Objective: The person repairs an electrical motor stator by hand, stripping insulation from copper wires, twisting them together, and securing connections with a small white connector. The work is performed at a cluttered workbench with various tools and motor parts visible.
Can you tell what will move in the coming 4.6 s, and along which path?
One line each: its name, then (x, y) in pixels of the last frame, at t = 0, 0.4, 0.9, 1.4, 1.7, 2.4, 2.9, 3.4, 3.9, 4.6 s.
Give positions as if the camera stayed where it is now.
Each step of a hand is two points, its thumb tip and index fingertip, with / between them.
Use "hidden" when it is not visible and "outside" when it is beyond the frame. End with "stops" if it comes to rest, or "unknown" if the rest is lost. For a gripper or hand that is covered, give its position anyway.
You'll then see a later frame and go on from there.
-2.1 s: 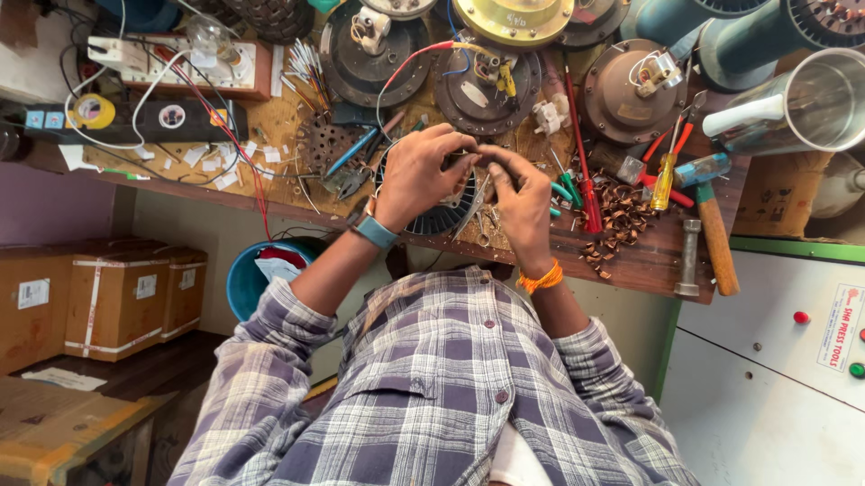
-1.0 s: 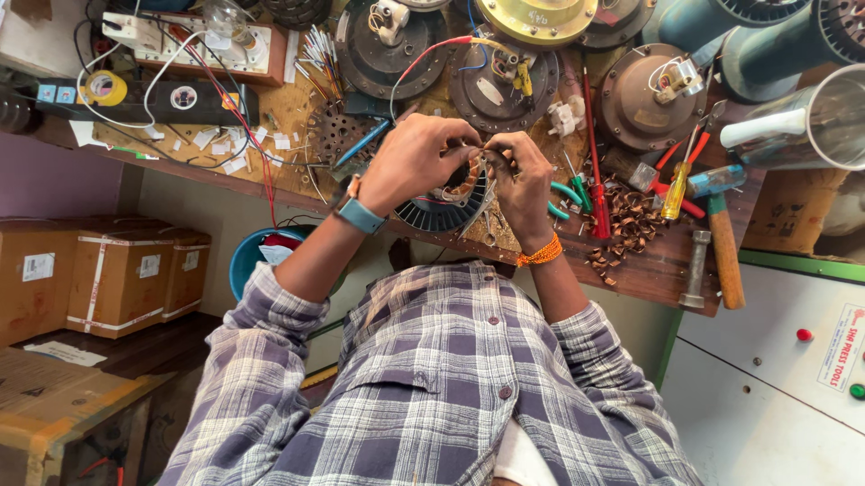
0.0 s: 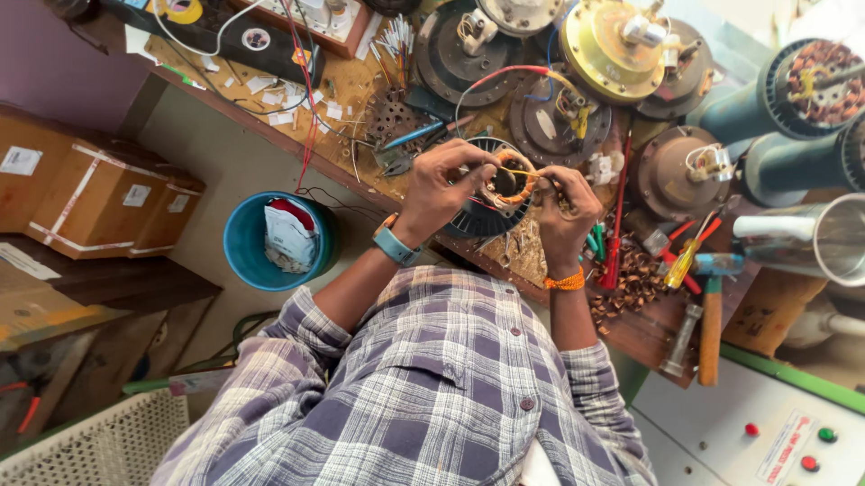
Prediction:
copper-wound motor stator with lead wires: (508, 178) (498, 174) (487, 176) (483, 171) (489, 170) (480, 162) (491, 150) (497, 153) (464, 163) (523, 173)
green-handled cutting pliers: (576, 220) (567, 216) (534, 210) (524, 209) (527, 206) (507, 196) (500, 196) (514, 181) (502, 185) (576, 209)
left hand: (491, 171)/(497, 162) (500, 201)/(505, 188) (495, 204)/(493, 183) (494, 200)/(489, 183) (483, 183)/(481, 178) (361, 130)/(353, 125) (221, 81)/(223, 70) (243, 80)/(238, 71) (376, 167)/(387, 155) (494, 200)/(503, 188)
right hand: (543, 179)/(541, 173) (535, 193)/(550, 182) (506, 192)/(507, 183) (492, 191)/(496, 178) (493, 188)/(498, 178) (477, 182)/(479, 175) (494, 167)/(498, 168) (490, 163)/(496, 168) (475, 166)/(474, 158) (535, 190)/(541, 185)

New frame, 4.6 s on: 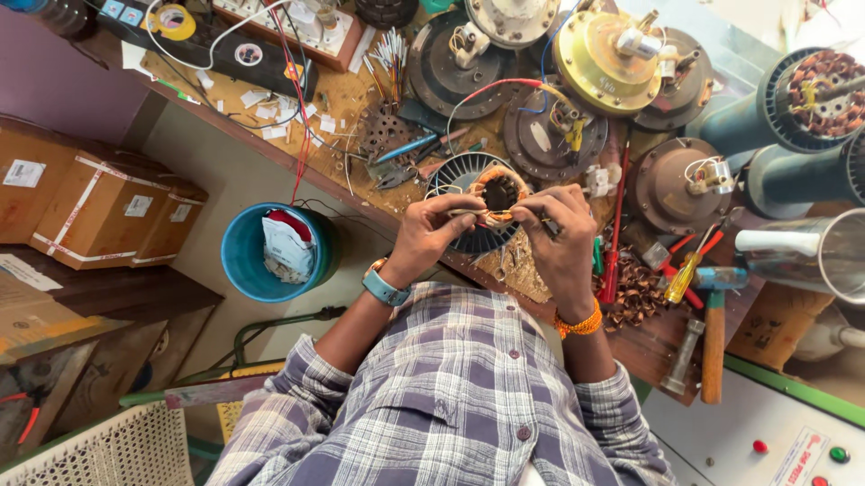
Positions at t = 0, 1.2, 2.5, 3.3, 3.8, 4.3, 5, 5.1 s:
copper-wound motor stator with lead wires: (499, 193) (499, 194) (492, 193) (512, 191) (515, 192) (519, 193) (514, 200) (512, 199)
green-handled cutting pliers: (553, 229) (554, 226) (551, 227) (559, 238) (564, 245) hidden hidden hidden
thin cream insulation sleeve: (466, 212) (473, 210) (478, 215) (545, 229) (552, 212) stops
left hand: (473, 218)/(482, 205) (484, 216)/(486, 202) (460, 222)/(458, 213) (514, 277)/(508, 273) (523, 287)/(507, 285) (524, 271)/(503, 271) (533, 195)/(538, 190) (534, 193)/(539, 189)
right hand: (511, 210)/(518, 204) (513, 205)/(530, 166) (515, 208)/(513, 203) (534, 241)/(537, 240) (547, 222)/(553, 220) (552, 221)/(559, 213) stops

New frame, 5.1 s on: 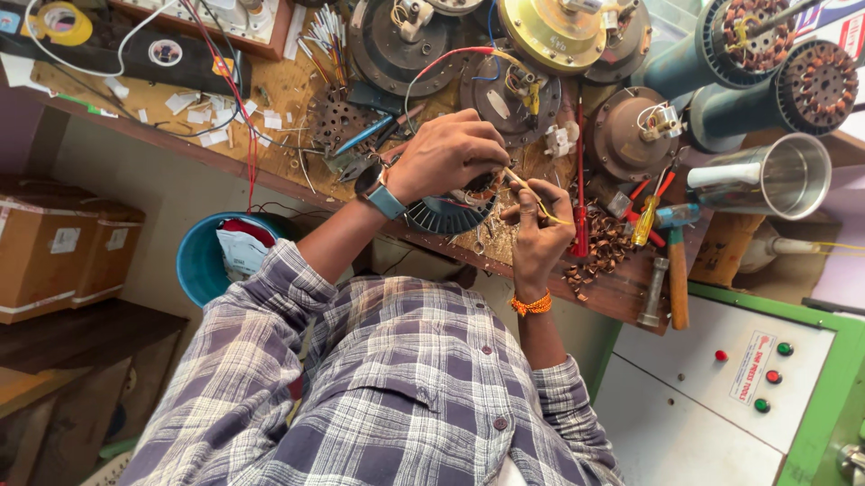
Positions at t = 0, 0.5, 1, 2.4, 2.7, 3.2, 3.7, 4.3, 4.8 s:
thin cream insulation sleeve: (518, 181) (512, 184) (509, 180) (499, 196) (498, 188) (500, 185) (502, 188) stops
left hand: (497, 170)/(501, 164) (494, 169)/(496, 160) (495, 179)/(507, 164) (487, 177)/(500, 172) (490, 173)/(501, 166) (488, 147)/(498, 127) (492, 169)/(497, 160) (498, 180)/(492, 167) (501, 183)/(518, 158)
right hand: (524, 191)/(530, 183) (516, 195)/(523, 189) (517, 194)/(522, 187) (551, 228)/(530, 216) (500, 204)/(493, 211) (500, 206)/(493, 218) (501, 207)/(495, 223) (497, 208)/(491, 224) (508, 208)/(500, 210)

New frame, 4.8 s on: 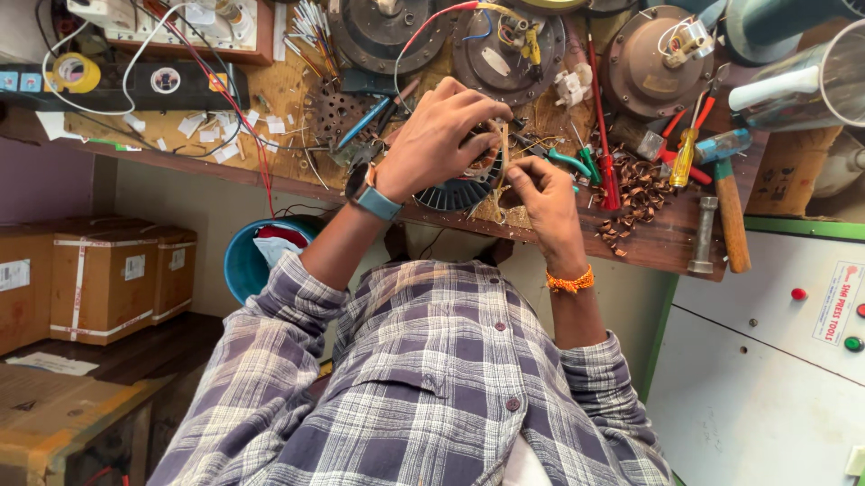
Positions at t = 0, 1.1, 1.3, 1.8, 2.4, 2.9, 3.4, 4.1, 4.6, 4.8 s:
copper-wound motor stator with lead wires: (477, 150) (468, 155) (468, 154) (474, 153) (474, 155) (475, 154) (473, 154) (465, 155) stops
left hand: (495, 143)/(507, 113) (477, 142)/(494, 135) (475, 140)/(496, 135) (488, 142)/(503, 131) (492, 143)/(510, 129) (485, 134)/(499, 128) (492, 137)/(504, 127) (485, 137)/(491, 126) (485, 139)/(492, 127) (481, 130)/(485, 118)
right hand: (511, 169)/(503, 173) (520, 176)/(513, 166) (517, 168)/(503, 166) (500, 172)/(485, 182) (498, 175)/(481, 182) (498, 175)/(483, 187) (493, 173)/(496, 172) (494, 172)/(492, 158) (500, 172)/(509, 156) (507, 164)/(514, 155)

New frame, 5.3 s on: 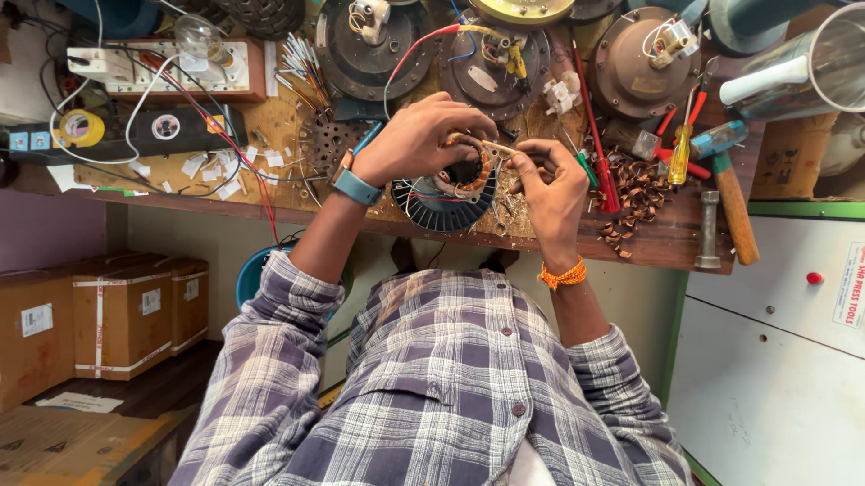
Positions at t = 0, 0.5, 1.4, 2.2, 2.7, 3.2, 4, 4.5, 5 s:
copper-wound motor stator with lead wires: (464, 166) (462, 163) (464, 166) (469, 164) (470, 157) (472, 158) (444, 141) (434, 143) (436, 147)
thin cream insulation sleeve: (500, 147) (496, 159) (496, 174) (497, 161) (499, 152) (494, 153) (473, 146) (460, 149) (461, 158)
left hand: (475, 159)/(491, 130) (478, 159)/(493, 143) (480, 159)/(497, 145) (486, 158)/(497, 147) (482, 150)/(504, 105) (476, 159)/(475, 129) (444, 184)/(443, 167) (437, 182)/(432, 168) (446, 183)/(439, 170)
right hand: (517, 154)/(518, 146) (507, 175)/(509, 174) (502, 181)/(500, 178) (496, 171)/(496, 178) (497, 169)/(495, 170) (492, 169)/(491, 170) (479, 155)/(481, 160) (470, 108)/(458, 116) (458, 126)/(425, 96)

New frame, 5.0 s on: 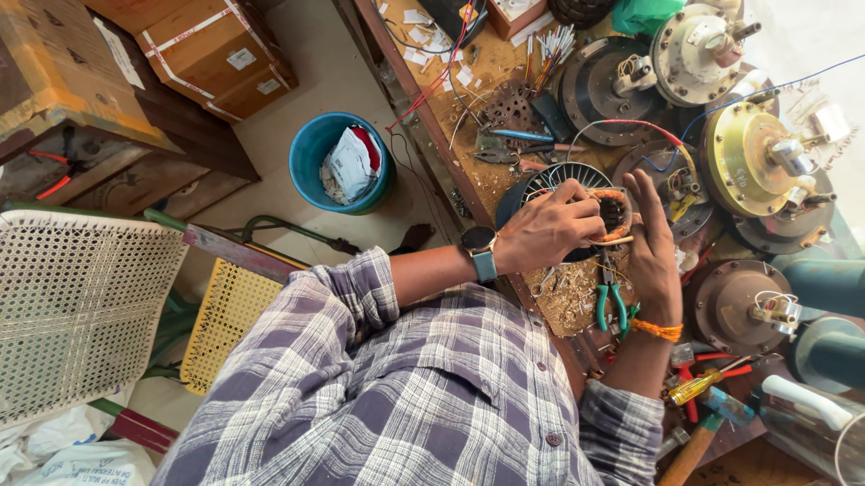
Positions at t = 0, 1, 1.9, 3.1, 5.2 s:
copper-wound motor stator with lead wires: (607, 215) (675, 231) (649, 229) (769, 227) outside
thin cream insulation sleeve: (615, 240) (605, 260) hidden (605, 262) hidden
left hand: (586, 244)/(596, 232) (581, 243)/(595, 240) (602, 265)/(624, 251) (553, 239)/(566, 219) outside
right hand: (635, 219)/(639, 177) (617, 266)/(644, 224) (611, 254)/(638, 220) (636, 267)/(659, 232) unknown

